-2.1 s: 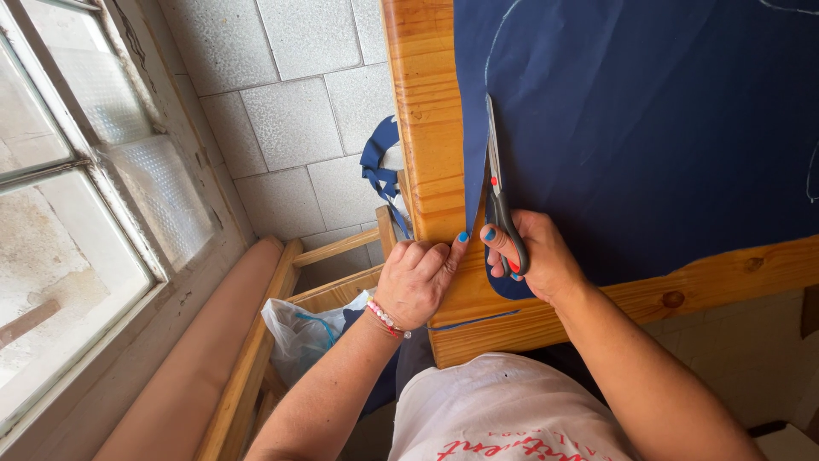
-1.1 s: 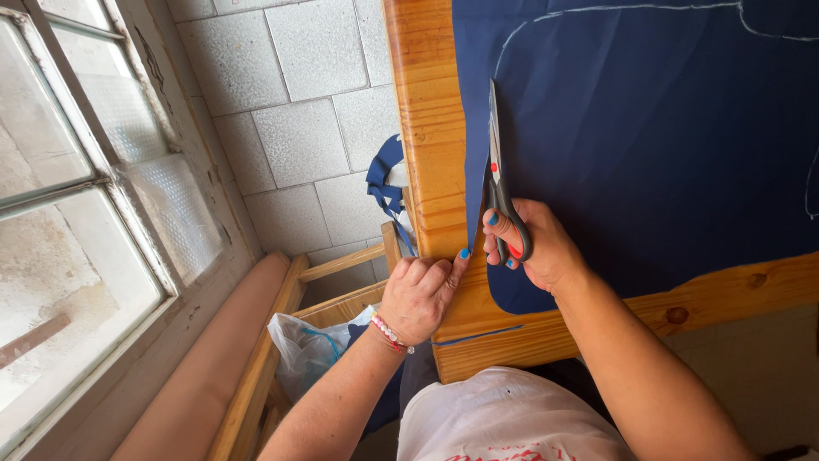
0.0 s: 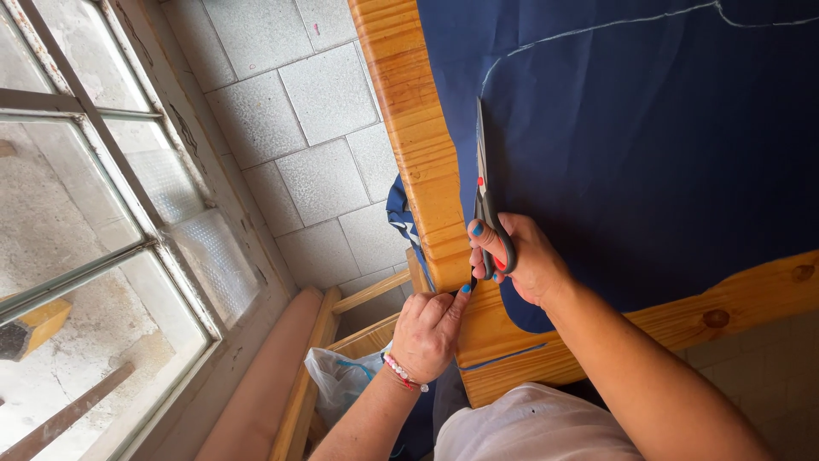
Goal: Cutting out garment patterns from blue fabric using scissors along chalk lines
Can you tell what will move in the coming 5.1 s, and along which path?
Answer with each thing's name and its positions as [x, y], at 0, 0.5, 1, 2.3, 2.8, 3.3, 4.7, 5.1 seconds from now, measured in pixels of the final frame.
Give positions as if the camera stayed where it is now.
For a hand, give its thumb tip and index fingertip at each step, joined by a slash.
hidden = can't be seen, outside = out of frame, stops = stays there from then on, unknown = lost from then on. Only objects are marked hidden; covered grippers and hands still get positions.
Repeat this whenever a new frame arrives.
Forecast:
black and red scissors: [482, 187] [479, 180] [474, 176] [469, 159] [466, 156] [469, 145] [526, 324] [673, 362]
narrow blue fabric strip: [472, 274] [466, 279] [458, 281] [442, 282] [439, 278] [436, 276] [386, 182] [439, 155]
left hand: [456, 311]/[466, 291] [447, 308]/[458, 291] [444, 310]/[453, 294] [428, 312]/[437, 299] [426, 311]/[434, 297] [422, 309]/[431, 296] [355, 232]/[358, 215] [442, 256]/[434, 217]
right hand: [471, 224]/[474, 245] [466, 216]/[468, 245] [457, 208]/[461, 242] [455, 187]/[448, 219] [448, 184]/[440, 216] [452, 169]/[439, 203] [528, 374]/[527, 358] [663, 414]/[666, 400]

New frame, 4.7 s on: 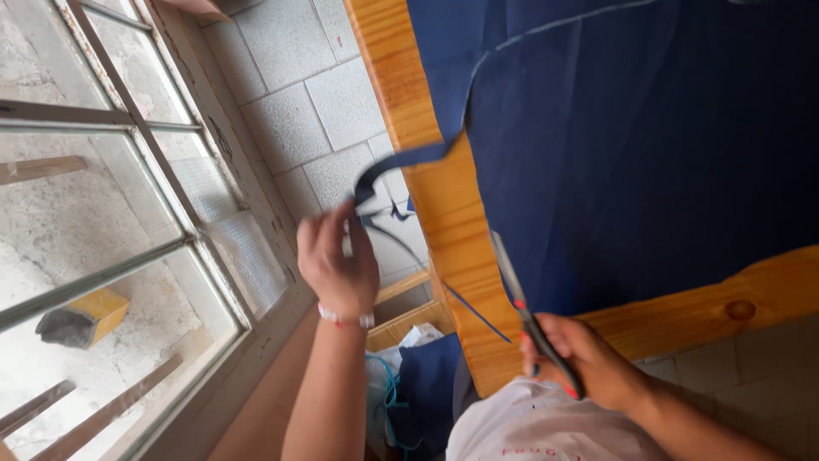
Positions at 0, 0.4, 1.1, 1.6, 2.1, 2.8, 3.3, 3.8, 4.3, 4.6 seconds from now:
black and red scissors: [525, 311] [693, 359] outside outside outside outside outside outside outside outside
large blue fabric with chalk lines: [640, 151] [640, 151] [640, 151] [640, 151] [640, 151] [640, 151] [640, 151] outside outside outside
narrow blue fabric strip: [377, 170] [429, 146] [429, 146] hidden hidden hidden hidden hidden hidden hidden
left hand: [353, 218]/[354, 201] [438, 242]/[428, 205] outside outside outside outside outside outside outside outside
right hand: [526, 359]/[527, 344] [682, 412]/[685, 398] outside outside outside outside outside outside outside outside

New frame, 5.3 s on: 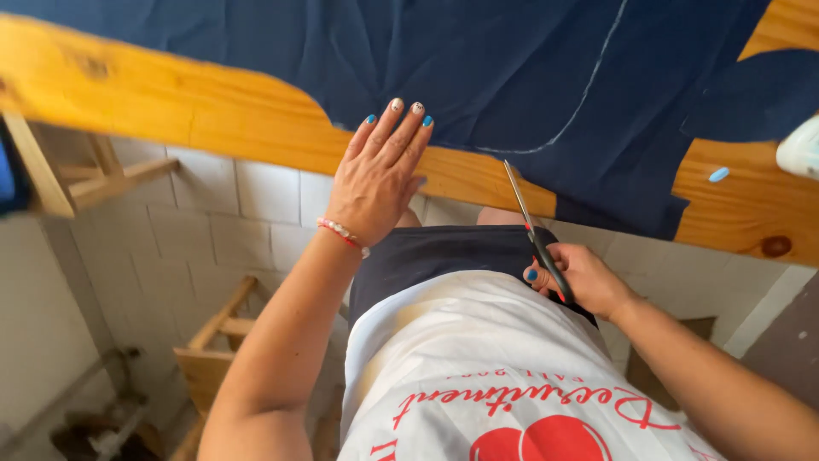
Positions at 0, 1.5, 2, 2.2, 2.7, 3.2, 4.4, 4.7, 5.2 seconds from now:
black and red scissors: [531, 233] [449, 165] [446, 160] [448, 160] [448, 161] [467, 164] [485, 176] [502, 180] [510, 175]
left hand: [421, 181]/[431, 124] [386, 124]/[464, 113] [378, 119]/[446, 130] [382, 118]/[447, 129] [384, 117]/[444, 129] [386, 117]/[441, 127] [381, 117]/[439, 126] [371, 119]/[440, 127] [393, 158]/[481, 149]
right hand: [523, 273]/[532, 275] [412, 149]/[393, 164] [414, 143]/[391, 152] [415, 144]/[390, 152] [415, 145]/[390, 154] [438, 149]/[412, 159] [450, 168]/[427, 186] [465, 177]/[446, 198] [471, 172]/[455, 201]

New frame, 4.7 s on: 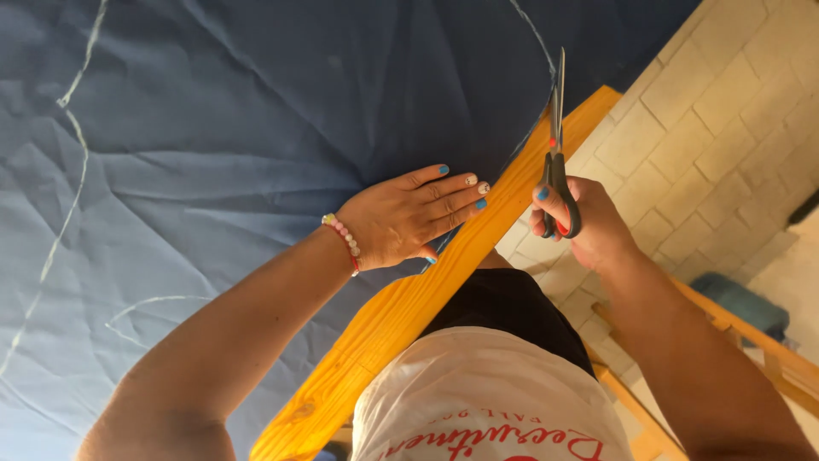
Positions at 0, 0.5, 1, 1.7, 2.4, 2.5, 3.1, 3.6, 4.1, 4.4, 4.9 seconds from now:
black and red scissors: [554, 149] [556, 141] [563, 139] [587, 130] [581, 109] [583, 109] [582, 90] [582, 81] [581, 69] [583, 58] [570, 59]
left hand: [438, 257]/[479, 202] [481, 254]/[519, 169] [483, 254]/[516, 170] [482, 255]/[516, 169] [507, 229]/[533, 132] [508, 230]/[534, 133] [511, 229]/[535, 130] [509, 226]/[534, 129] [506, 227]/[536, 131] [528, 212]/[565, 113] [527, 210]/[558, 113]
right hand: [531, 189]/[537, 210] [531, 182]/[547, 207] [534, 182]/[561, 212] [577, 178]/[603, 183] [570, 161]/[597, 171] [575, 161]/[600, 169] [581, 143]/[607, 151] [582, 134]/[609, 139] [587, 122]/[615, 123] [597, 113]/[624, 117] [573, 116]/[602, 116]

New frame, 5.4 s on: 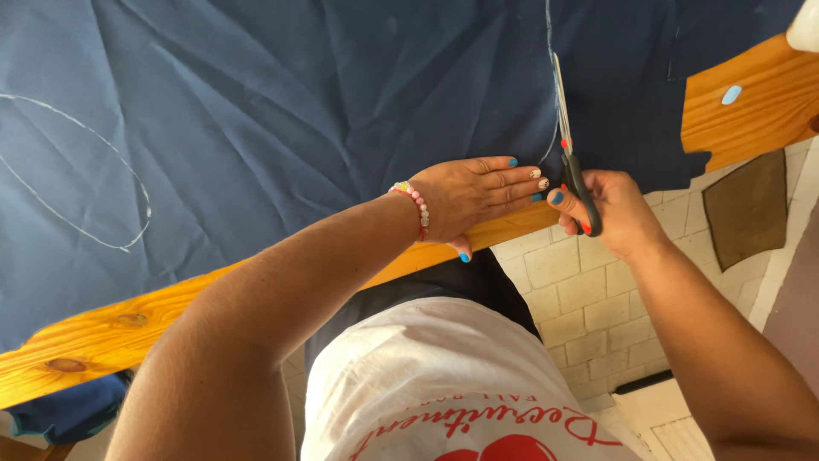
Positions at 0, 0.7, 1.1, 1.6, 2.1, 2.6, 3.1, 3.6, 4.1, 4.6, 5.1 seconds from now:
black and red scissors: [567, 149] [566, 127] [566, 114] [567, 97] [567, 73] [566, 51] [564, 26] [560, 3] outside outside outside
right hand: [544, 194]/[560, 207] [546, 172]/[564, 187] [546, 161]/[564, 175] [545, 145]/[563, 163] [547, 123]/[566, 144] [546, 101]/[566, 128] [539, 78]/[561, 111] [544, 59]/[560, 90] [536, 27]/[557, 75] [532, 12]/[553, 57] outside/[561, 32]

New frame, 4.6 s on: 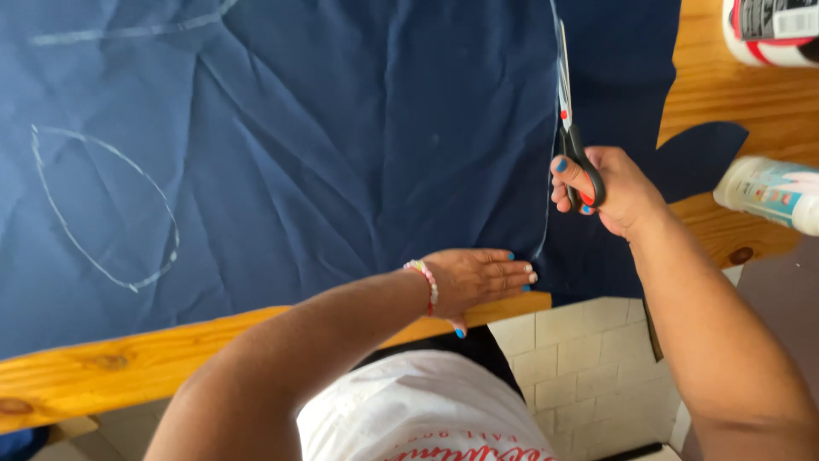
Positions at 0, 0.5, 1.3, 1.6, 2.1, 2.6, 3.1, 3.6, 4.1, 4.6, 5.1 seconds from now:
black and red scissors: [566, 119] [571, 102] [576, 71] [579, 71] [589, 54] [597, 34] [599, 23] [603, 2] outside outside outside
left hand: [461, 332]/[524, 288] [460, 326]/[523, 285] [473, 312]/[521, 284] [484, 307]/[525, 285] [482, 299]/[524, 286] [510, 192]/[565, 96] [513, 194]/[559, 93] [511, 191]/[556, 93] [506, 187]/[555, 95] [512, 194]/[556, 93] [515, 191]/[558, 92]
right hand: [548, 153]/[557, 185] [551, 139]/[566, 170] [558, 121]/[579, 142] [569, 123]/[584, 133] [587, 112]/[605, 112] [605, 92]/[618, 86] [613, 81]/[634, 67] [622, 57]/[654, 37] [627, 42]/[654, 16] [631, 33]/[662, 0] [643, 16]/outside

